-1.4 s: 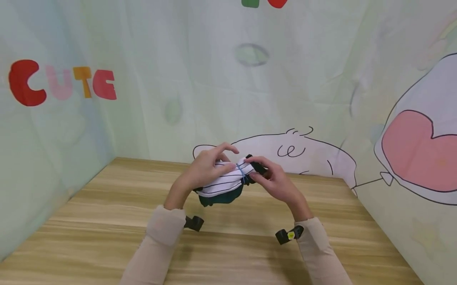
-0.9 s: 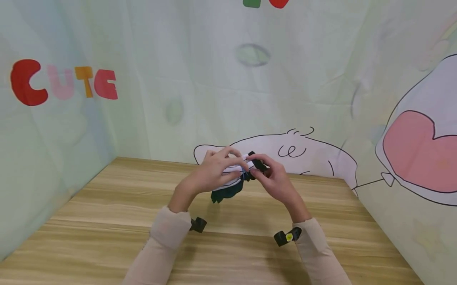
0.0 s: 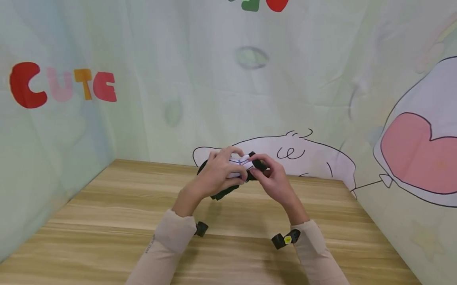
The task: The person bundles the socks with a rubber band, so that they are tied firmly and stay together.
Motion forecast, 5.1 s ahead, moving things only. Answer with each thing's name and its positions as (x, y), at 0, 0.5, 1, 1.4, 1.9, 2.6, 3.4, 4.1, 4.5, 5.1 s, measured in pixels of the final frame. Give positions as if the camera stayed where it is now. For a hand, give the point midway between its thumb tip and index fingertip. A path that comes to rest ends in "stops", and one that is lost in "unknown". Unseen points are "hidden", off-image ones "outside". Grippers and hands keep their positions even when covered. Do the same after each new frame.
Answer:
bundle of striped white and dark green socks with blue rubber band: (232, 173) (231, 174) (227, 177) (227, 178) (227, 177) (225, 179) (224, 197) (222, 205) stops
left hand: (236, 180) (229, 187) (224, 183) (228, 175) (221, 171) (208, 170) (211, 184) (209, 195) (212, 195) (220, 198)
right hand: (241, 164) (242, 163) (241, 165) (244, 165) (248, 163) (244, 169) (237, 186) (237, 197) (237, 195) (237, 191)

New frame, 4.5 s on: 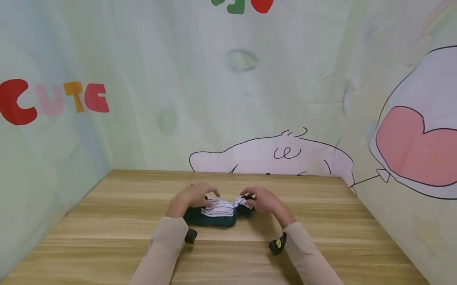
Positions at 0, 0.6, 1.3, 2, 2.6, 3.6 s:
left hand: (209, 200) (217, 202) (215, 208) (215, 211) (216, 211) (214, 203)
right hand: (235, 198) (234, 195) (233, 205) (234, 209) (234, 210) (233, 203)

